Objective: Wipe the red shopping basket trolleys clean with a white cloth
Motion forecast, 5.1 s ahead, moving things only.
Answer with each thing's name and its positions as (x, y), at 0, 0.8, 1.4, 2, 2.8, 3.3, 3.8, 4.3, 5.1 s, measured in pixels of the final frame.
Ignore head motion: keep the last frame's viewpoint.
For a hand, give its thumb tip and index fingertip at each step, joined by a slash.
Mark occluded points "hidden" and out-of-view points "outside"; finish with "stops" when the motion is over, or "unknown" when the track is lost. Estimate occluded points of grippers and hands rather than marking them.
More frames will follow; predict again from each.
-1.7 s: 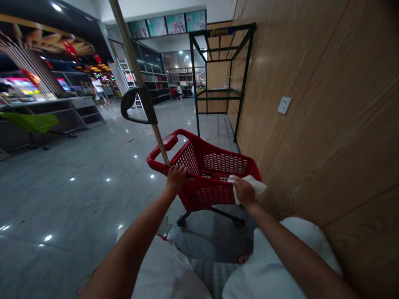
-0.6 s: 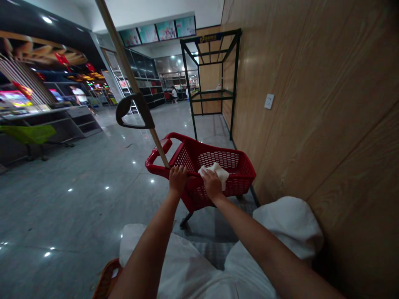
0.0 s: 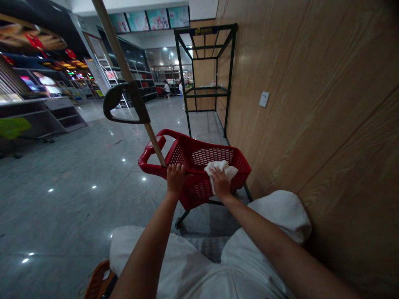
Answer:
white cloth: (222, 173) (209, 168) (233, 169) (231, 167) (225, 168) (209, 167) (234, 169) (196, 172) (215, 170)
right hand: (212, 176)/(207, 170) (202, 171)/(197, 165) (229, 169)/(224, 164) (232, 172)/(223, 166) (223, 171)/(215, 164) (205, 170)/(200, 164) (234, 166)/(230, 163) (195, 170)/(192, 165) (213, 171)/(210, 166)

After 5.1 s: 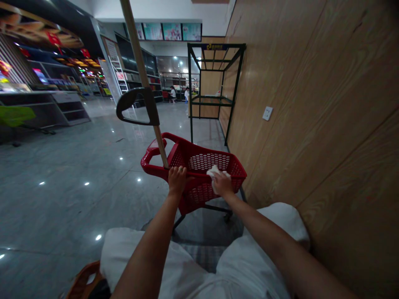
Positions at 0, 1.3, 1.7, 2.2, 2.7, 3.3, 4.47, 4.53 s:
white cloth: (217, 176) (194, 180) (233, 179) (194, 178) (237, 178) (219, 180) (237, 178) (227, 178)
right hand: (215, 177)/(212, 173) (194, 177)/(189, 170) (235, 177)/(229, 172) (194, 177)/(189, 171) (236, 178)/(231, 173) (220, 180)/(213, 174) (239, 180)/(233, 175) (227, 180)/(220, 174)

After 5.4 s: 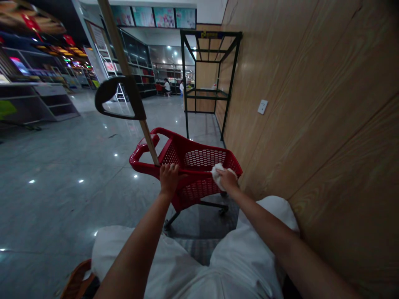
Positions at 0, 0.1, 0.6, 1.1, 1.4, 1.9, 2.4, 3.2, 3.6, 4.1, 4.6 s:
white cloth: (219, 174) (190, 177) (237, 179) (195, 178) (201, 179) (187, 177) (230, 179) (218, 180) (212, 177) (212, 179) (188, 177)
right hand: (219, 175)/(214, 171) (190, 174)/(186, 170) (242, 178)/(236, 173) (197, 174)/(193, 171) (201, 177)/(203, 172) (185, 172)/(186, 167) (229, 173)/(227, 170) (220, 176)/(216, 171) (211, 173)/(208, 169) (216, 177)/(210, 171) (191, 174)/(186, 166)

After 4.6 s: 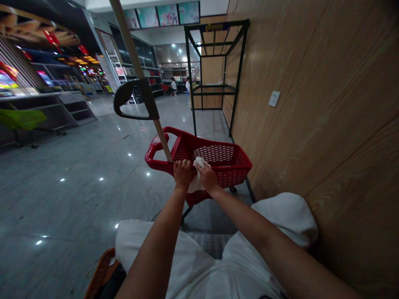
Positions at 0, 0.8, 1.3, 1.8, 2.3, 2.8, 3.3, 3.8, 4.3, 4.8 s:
red shopping trolley: (199, 167) (202, 164) (202, 161) (202, 154) (205, 159) (203, 159) (208, 159) (213, 157) stops
white cloth: (198, 174) (194, 168) (185, 163) (214, 159) (232, 153) (219, 160) (221, 155) (229, 151) (231, 154) (242, 146)
left hand: (196, 168)/(191, 165) (164, 152)/(161, 148) (169, 150)/(165, 148) (208, 160)/(204, 149) (191, 146)/(192, 142) (196, 153)/(199, 148) (208, 152)/(205, 146) (217, 151)/(212, 144) stops
right hand: (201, 170)/(196, 163) (194, 166)/(188, 158) (186, 163)/(179, 156) (216, 156)/(210, 151) (232, 153)/(225, 147) (213, 151)/(214, 147) (210, 150)/(206, 146) (221, 147)/(216, 145) (229, 147)/(230, 143) (242, 144)/(239, 134)

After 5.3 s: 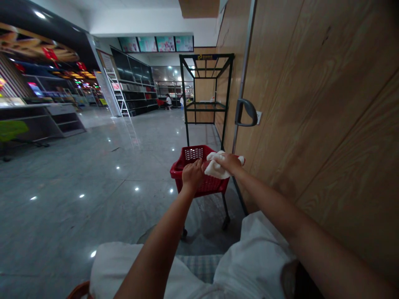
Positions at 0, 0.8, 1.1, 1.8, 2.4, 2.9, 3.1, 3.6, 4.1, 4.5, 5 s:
red shopping trolley: (203, 171) (203, 171) (203, 171) (207, 170) (201, 169) (199, 175) (194, 176) (197, 180) (200, 180) stops
white cloth: (217, 165) (221, 162) (215, 165) (207, 168) (225, 161) (232, 167) (230, 170) (234, 169) (227, 175) (218, 179) (230, 168)
left hand: (204, 166)/(202, 160) (202, 165)/(201, 160) (203, 167)/(202, 163) (182, 164)/(187, 162) (219, 173)/(216, 163) (199, 179)/(198, 171) (203, 183)/(201, 173) (185, 190)/(182, 179) (190, 197)/(187, 182) (195, 197)/(190, 181) (189, 200)/(187, 183)
right hand: (215, 158)/(218, 159) (221, 157)/(217, 158) (205, 163)/(201, 163) (199, 168)/(195, 165) (221, 161)/(217, 161) (232, 165)/(228, 166) (216, 171)/(213, 170) (224, 168)/(221, 168) (220, 175)/(216, 173) (212, 177)/(209, 175) (229, 164)/(228, 164)

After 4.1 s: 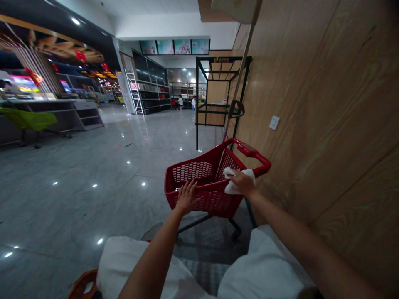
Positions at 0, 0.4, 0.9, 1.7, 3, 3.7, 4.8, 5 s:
white cloth: (238, 180) (228, 184) (242, 173) (242, 174) (211, 191) (207, 194) (204, 197) (189, 200)
left hand: (198, 198)/(196, 183) (203, 199)/(199, 182) (197, 202)/(196, 184) (197, 203)/(197, 186) (207, 194)/(202, 180) (225, 189)/(222, 186) (218, 193)/(216, 190) (203, 194)/(202, 192)
right hand: (231, 179)/(226, 176) (223, 180)/(219, 178) (241, 168)/(240, 169) (242, 170)/(240, 170) (213, 191)/(208, 180) (232, 182)/(233, 184) (230, 184)/(232, 186) (229, 184)/(231, 186)

